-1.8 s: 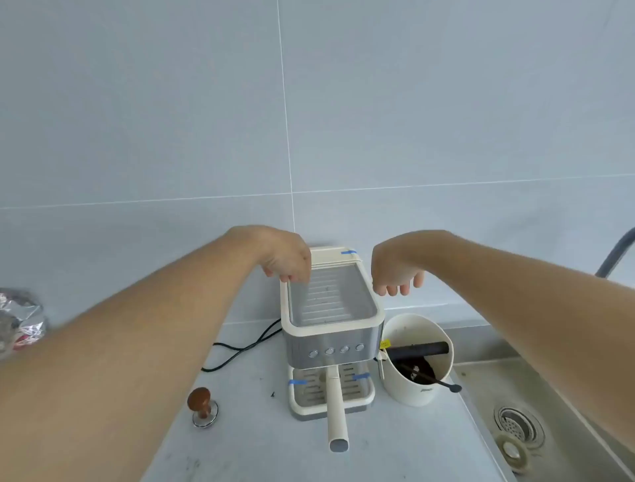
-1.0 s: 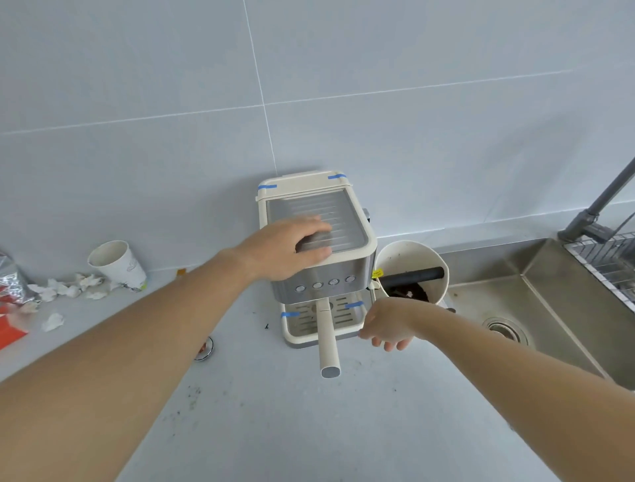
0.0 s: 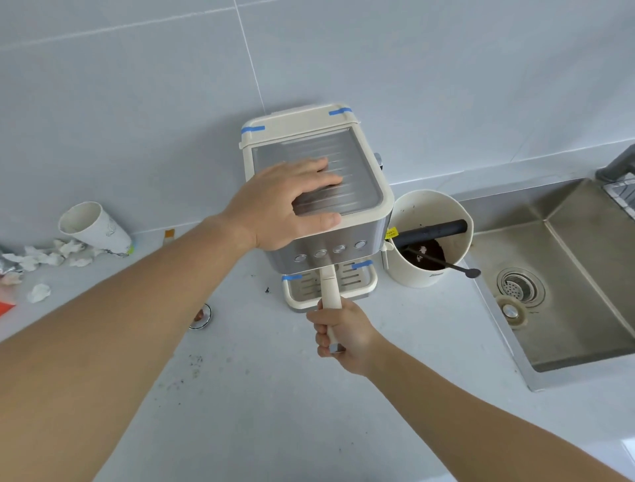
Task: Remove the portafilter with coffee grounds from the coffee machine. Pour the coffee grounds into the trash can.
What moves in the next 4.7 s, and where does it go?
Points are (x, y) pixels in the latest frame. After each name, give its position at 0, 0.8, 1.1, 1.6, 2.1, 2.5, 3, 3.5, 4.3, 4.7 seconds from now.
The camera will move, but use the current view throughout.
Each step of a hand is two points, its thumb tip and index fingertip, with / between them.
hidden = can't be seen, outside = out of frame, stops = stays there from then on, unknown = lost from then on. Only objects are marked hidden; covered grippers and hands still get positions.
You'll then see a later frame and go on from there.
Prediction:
portafilter with cream handle: (329, 290) (283, 284) (282, 284) (289, 287) (305, 319) (340, 340) (392, 343) (457, 305) (444, 234) (429, 241)
left hand: (336, 216)/(340, 175) (336, 214)/(340, 175) (334, 214)/(339, 174) (334, 214)/(340, 173) (333, 215)/(339, 174) (333, 213)/(339, 171) (341, 199)/(340, 169) (363, 182)/(353, 154) stops
right hand: (309, 324)/(323, 317) (251, 283)/(263, 291) (252, 281)/(264, 287) (252, 295)/(267, 302) (270, 349)/(287, 344) (312, 382)/(327, 374) (368, 386)/(380, 379) (433, 336)/(436, 331) (422, 272)/(432, 260) (426, 286)/(434, 257)

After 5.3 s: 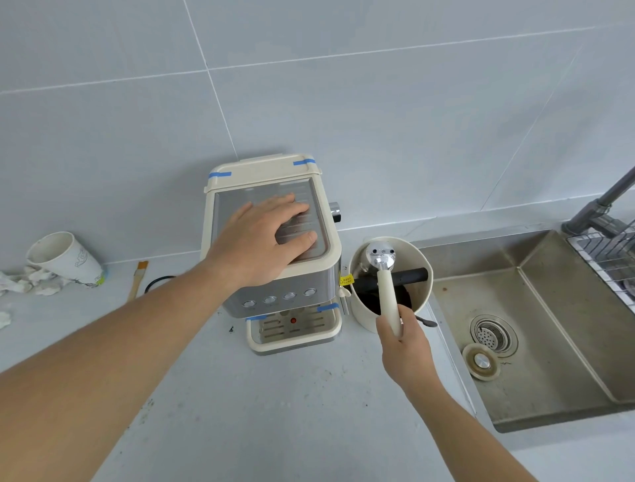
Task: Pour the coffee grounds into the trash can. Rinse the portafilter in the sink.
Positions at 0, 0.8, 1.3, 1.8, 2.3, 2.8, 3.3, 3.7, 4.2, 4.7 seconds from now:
portafilter with cream handle: (386, 288) (388, 287) (393, 290) (396, 288) (430, 280) (532, 263) (605, 268) (623, 276) (606, 265) (621, 279)
left hand: (311, 231)/(307, 203) (310, 231)/(307, 204) (311, 231)/(307, 203) (311, 231)/(308, 203) (312, 233)/(307, 205) (409, 236)/(412, 233) (581, 244)/(576, 262) (608, 253)/(599, 272) (608, 245)/(609, 258) (624, 259)/(626, 271)
right hand: (381, 317)/(383, 314) (374, 317)/(386, 312) (376, 309)/(382, 302) (391, 301)/(378, 294) (433, 289)/(404, 283) (540, 271)/(495, 275) (634, 278)/(578, 289) outside/(604, 288) outside/(631, 281) outside

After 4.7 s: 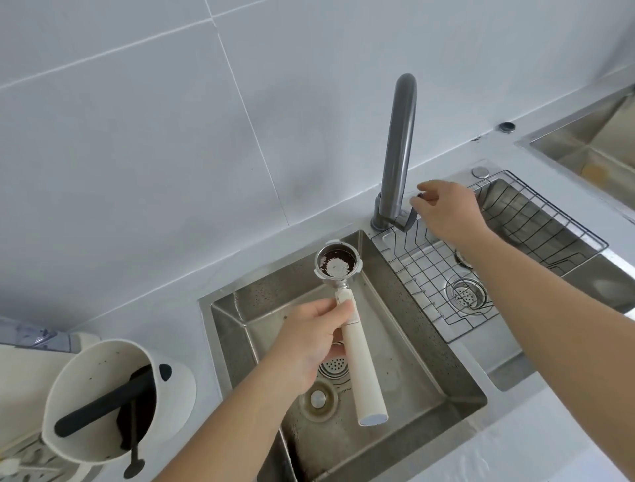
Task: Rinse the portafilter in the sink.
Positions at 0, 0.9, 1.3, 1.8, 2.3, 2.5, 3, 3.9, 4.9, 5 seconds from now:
portafilter with cream handle: (351, 328) (381, 320) (382, 320) (384, 324) (380, 311) (386, 311) (372, 321) (374, 302) (389, 310) (388, 312)
left hand: (352, 303)/(361, 312) (384, 295)/(390, 301) (385, 294)/(391, 300) (392, 296)/(397, 307) (384, 291)/(394, 297) (387, 286)/(398, 294) (383, 296)/(385, 313) (376, 282)/(388, 290) (391, 281)/(412, 290) (391, 283)/(413, 294)
right hand: (416, 197)/(419, 191) (428, 201)/(426, 208) stops

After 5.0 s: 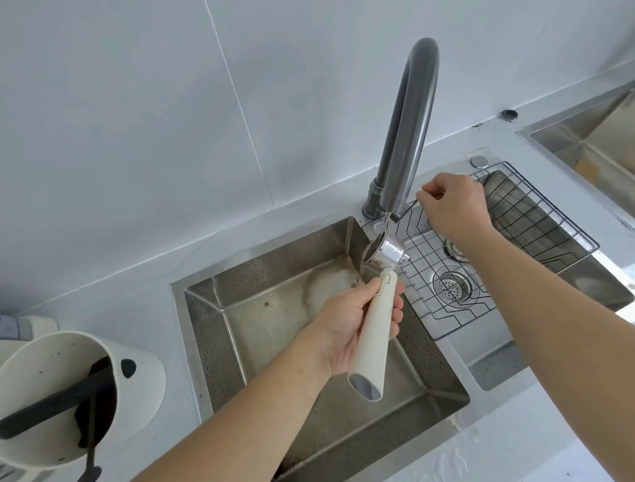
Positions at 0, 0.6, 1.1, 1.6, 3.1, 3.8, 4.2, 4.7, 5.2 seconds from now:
portafilter with cream handle: (379, 312) (356, 320) (334, 302) (348, 288) (337, 285) (357, 277) (370, 299) (363, 310) (333, 309)
left hand: (385, 281)/(407, 294) (369, 289)/(370, 311) (348, 279)/(346, 295) (359, 272)/(372, 277) (346, 267)/(355, 279) (365, 258)/(375, 272) (373, 274)/(386, 285) (378, 280)/(383, 296) (349, 286)/(352, 293)

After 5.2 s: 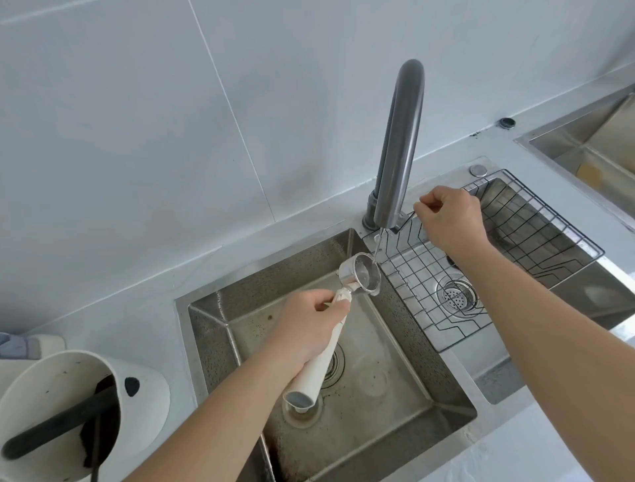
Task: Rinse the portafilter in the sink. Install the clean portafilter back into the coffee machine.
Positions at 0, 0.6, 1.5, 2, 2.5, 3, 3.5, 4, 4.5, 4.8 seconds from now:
portafilter with cream handle: (332, 323) (307, 289) (300, 333) (289, 358) (265, 408) (226, 447) outside outside outside outside
left hand: (348, 299)/(352, 306) (324, 287)/(318, 273) (307, 311)/(317, 308) (299, 330)/(311, 332) (275, 368)/(285, 380) (225, 397)/(243, 392) outside outside outside outside
right hand: (423, 201)/(421, 206) (424, 201)/(420, 204) (411, 196)/(409, 195) (410, 196)/(409, 197) (392, 242)/(390, 233) outside/(229, 473) outside outside outside outside

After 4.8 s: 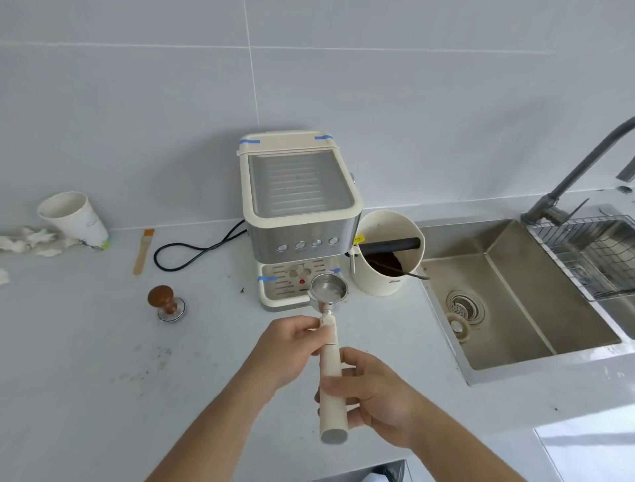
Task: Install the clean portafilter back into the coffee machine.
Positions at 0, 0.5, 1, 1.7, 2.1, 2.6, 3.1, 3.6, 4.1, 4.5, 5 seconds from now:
portafilter with cream handle: (329, 354) (311, 339) (306, 317) (294, 291) (280, 279) (272, 274) (271, 276) (253, 272) (251, 271) (271, 278) (291, 284)
left hand: (329, 325)/(333, 329) (279, 223)/(282, 218) (316, 207)/(320, 181) (315, 205)/(321, 177) (316, 204)/(320, 178) (315, 203)/(320, 178) (314, 202)/(319, 179) (314, 200)/(319, 178) (314, 200)/(319, 178) (314, 200)/(320, 178) (331, 200)/(323, 174)
right hand: (320, 390)/(315, 369) (298, 371)/(299, 356) (291, 339)/(292, 323) (278, 312)/(280, 290) (259, 289)/(267, 277) (251, 274)/(267, 268) (244, 281)/(261, 272) (237, 267)/(254, 260) (232, 268)/(251, 260) (247, 290)/(261, 273) (271, 301)/(280, 285)

